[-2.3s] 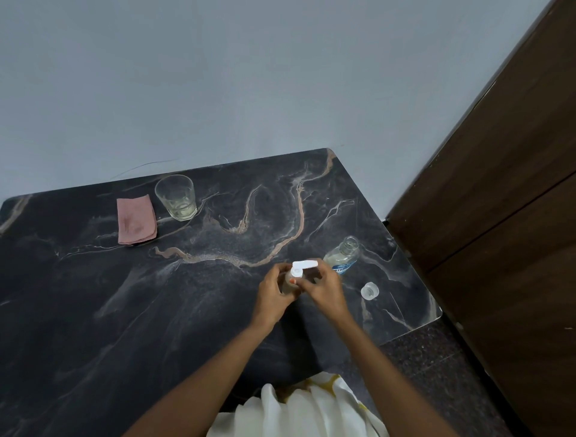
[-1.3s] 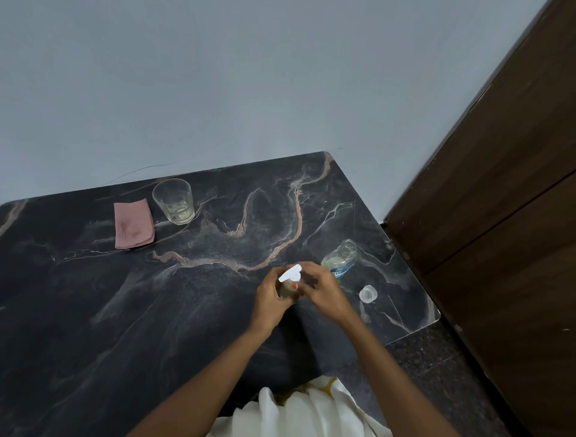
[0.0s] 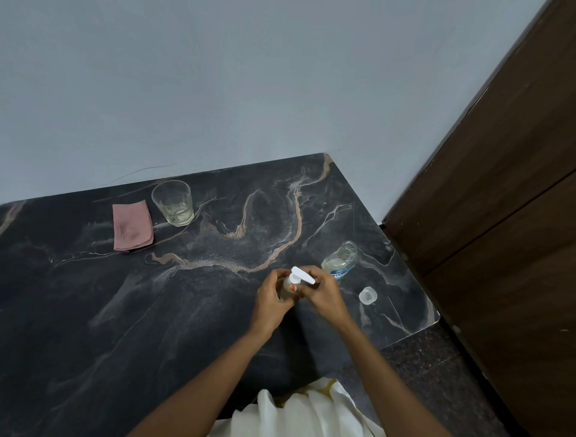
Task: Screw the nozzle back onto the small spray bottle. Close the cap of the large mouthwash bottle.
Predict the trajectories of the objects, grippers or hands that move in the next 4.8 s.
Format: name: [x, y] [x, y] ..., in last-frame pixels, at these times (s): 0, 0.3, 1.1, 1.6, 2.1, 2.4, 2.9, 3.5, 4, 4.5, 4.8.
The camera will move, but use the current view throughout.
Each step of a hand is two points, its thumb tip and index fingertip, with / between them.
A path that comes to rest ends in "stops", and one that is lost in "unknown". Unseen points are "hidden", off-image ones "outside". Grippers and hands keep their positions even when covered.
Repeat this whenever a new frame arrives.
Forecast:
large Listerine mouthwash bottle: [339, 261] [339, 261] [339, 261] [339, 261] [339, 261] [341, 267] [339, 266] [337, 269] stops
translucent white mouthwash cap: [367, 296] [367, 296] [367, 296] [367, 296] [367, 296] [368, 294] [370, 261] [354, 246] [347, 250] stops
left hand: [301, 297]/[292, 273] [299, 296]/[292, 274] [302, 303]/[290, 269] [325, 281]/[309, 235] [344, 269]/[342, 231] [341, 269]/[339, 245] [341, 269]/[337, 249] stops
right hand: [290, 288]/[292, 273] [287, 287]/[288, 273] [294, 285]/[295, 271] [332, 294]/[333, 289] [360, 297]/[370, 274] [361, 302]/[367, 286] [361, 270]/[372, 254] [356, 255]/[352, 235] [353, 256]/[335, 237] [348, 257]/[339, 232] [343, 252]/[344, 233]

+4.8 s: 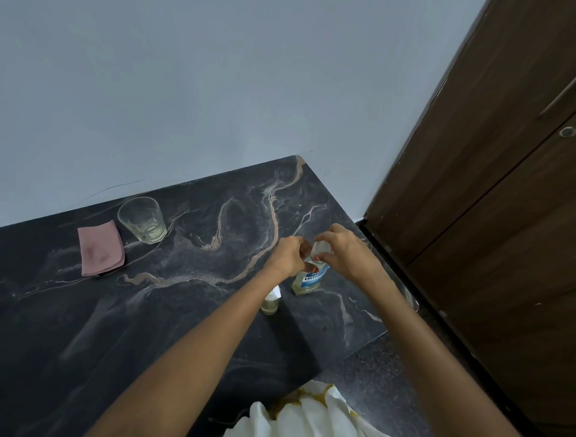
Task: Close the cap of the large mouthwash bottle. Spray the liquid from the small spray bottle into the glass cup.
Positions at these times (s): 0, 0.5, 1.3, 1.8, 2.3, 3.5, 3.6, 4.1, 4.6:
clear glass cup: [143, 220] [143, 220] [143, 220] [143, 220] [145, 219] [171, 276] [177, 285] [196, 321] [196, 324]
left hand: [317, 270]/[310, 254] [316, 269]/[310, 254] [270, 250]/[262, 230] [175, 246]/[154, 227] [150, 230]/[128, 211] [175, 296]/[150, 259] [183, 310]/[156, 271] [205, 351]/[179, 307] [204, 355]/[176, 312]
right hand: [315, 254]/[315, 235] [327, 256]/[311, 239] [274, 235]/[269, 222] [186, 234]/[188, 212] [150, 234]/[155, 203] [167, 290]/[171, 253] [173, 303]/[177, 264] [191, 346]/[193, 301] [190, 349]/[194, 304]

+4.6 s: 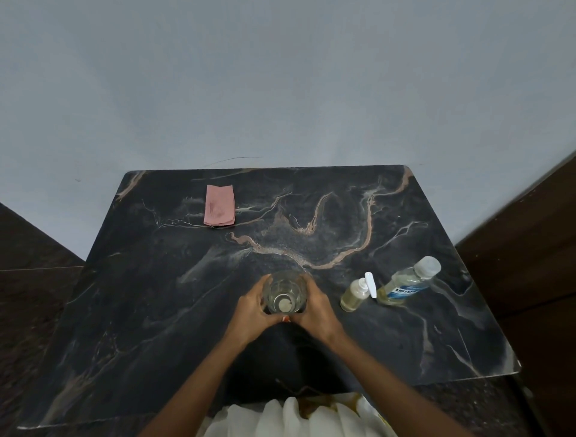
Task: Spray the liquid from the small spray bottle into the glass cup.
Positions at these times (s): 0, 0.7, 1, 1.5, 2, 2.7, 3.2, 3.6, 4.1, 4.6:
small clear spray bottle: [354, 296] [354, 296] [354, 296] [354, 297] [348, 299] [330, 299] [321, 299] stops
white spray nozzle: [368, 285] [368, 285] [368, 285] [368, 284] [359, 285] [333, 275] [311, 281] stops
right hand: [280, 313]/[291, 276] [306, 326]/[315, 281] [347, 333]/[347, 304] [357, 309]/[361, 270] [345, 305]/[346, 283] [316, 291]/[325, 262] [309, 299]/[311, 270] [309, 300]/[309, 278] [309, 299]/[311, 276] [311, 297]/[310, 273]

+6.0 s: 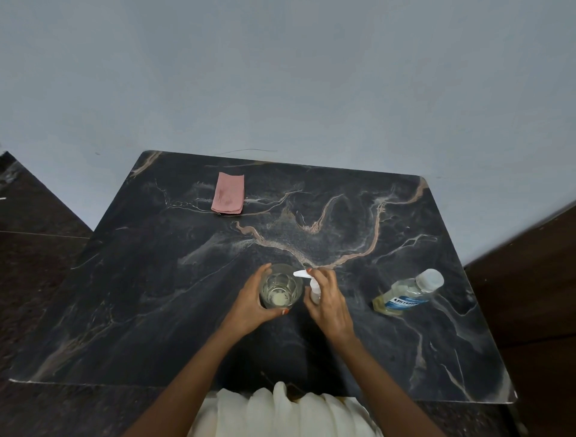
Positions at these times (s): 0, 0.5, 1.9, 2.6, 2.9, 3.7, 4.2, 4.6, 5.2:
small clear spray bottle: [315, 294] [315, 294] [316, 293] [325, 298] [329, 296] [325, 270] [316, 208] [310, 187] [308, 187]
white spray nozzle: [306, 276] [306, 276] [308, 276] [332, 278] [338, 279] [334, 254] [324, 190] [316, 168] [314, 167]
clear glass cup: [280, 287] [280, 287] [280, 287] [280, 286] [280, 287] [277, 265] [272, 207] [269, 184] [269, 182]
left hand: [287, 311]/[269, 263] [288, 311]/[269, 263] [288, 312]/[270, 263] [289, 313]/[270, 263] [291, 318]/[265, 266] [291, 289]/[270, 249] [286, 224]/[264, 195] [283, 197]/[261, 175] [282, 195]/[261, 172]
right hand: [305, 291]/[306, 266] [307, 293]/[305, 268] [305, 293]/[311, 259] [311, 293]/[321, 274] [318, 296]/[331, 273] [315, 277]/[334, 255] [309, 213]/[324, 197] [306, 192]/[318, 176] [304, 191]/[315, 176]

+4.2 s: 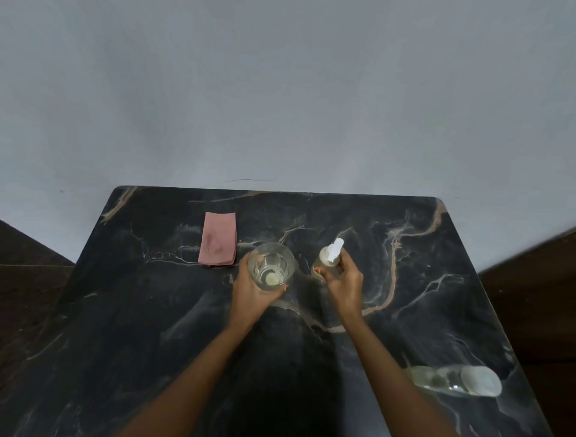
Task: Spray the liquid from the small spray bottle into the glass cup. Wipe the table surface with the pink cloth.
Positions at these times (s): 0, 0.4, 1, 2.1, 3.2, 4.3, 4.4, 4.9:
small clear spray bottle: [325, 263] [315, 232] stops
white spray nozzle: [335, 250] [323, 214] [320, 210] stops
large Listerine mouthwash bottle: [441, 379] [441, 379] [441, 379] [441, 379] [437, 379] [383, 239] [378, 234] [371, 228]
translucent white mouthwash cap: [481, 381] [481, 381] [481, 381] [481, 381] [473, 376] [399, 217] [393, 211] [385, 204]
clear glass cup: [271, 266] [266, 230] stops
left hand: [289, 288]/[261, 251] [283, 247]/[255, 219] [282, 242]/[255, 213] [325, 342]/[311, 302] [435, 391]/[434, 361] [378, 241]/[375, 225] [374, 235]/[369, 220] [366, 229]/[362, 213]
right hand: [316, 270]/[333, 246] [311, 236]/[323, 215] [307, 234]/[320, 214] [354, 340]/[360, 321] [442, 395]/[454, 371] [388, 246]/[396, 231] [384, 240]/[391, 226] [375, 234]/[383, 219]

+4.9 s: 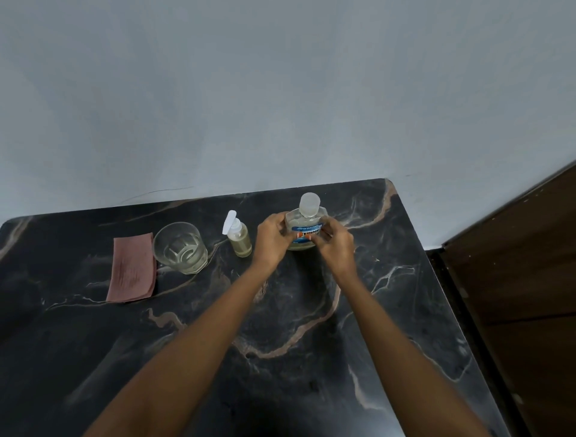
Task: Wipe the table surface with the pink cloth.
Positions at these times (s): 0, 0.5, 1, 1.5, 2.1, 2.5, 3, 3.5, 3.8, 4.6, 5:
folded pink cloth: [131, 268] [131, 268] [131, 268] [131, 268] [131, 268] [133, 268] [132, 282] [172, 345] [231, 391] [289, 421] [287, 413]
left hand: [297, 233]/[292, 215] [292, 239]/[279, 212] [272, 293]/[260, 262] [197, 333]/[186, 301] [108, 308]/[101, 280] [109, 278]/[110, 256] [111, 295]/[111, 272] [149, 365]/[149, 335] [208, 412]/[211, 377] outside/[262, 413] [201, 422]/[200, 387]
right hand: [309, 236]/[317, 217] [318, 241]/[329, 220] [294, 290]/[302, 270] [227, 318]/[233, 298] [145, 298]/[150, 283] [144, 286]/[152, 277] [142, 297]/[151, 287] [185, 356]/[181, 357] [243, 399]/[243, 400] outside/[307, 425] outside/[280, 388]

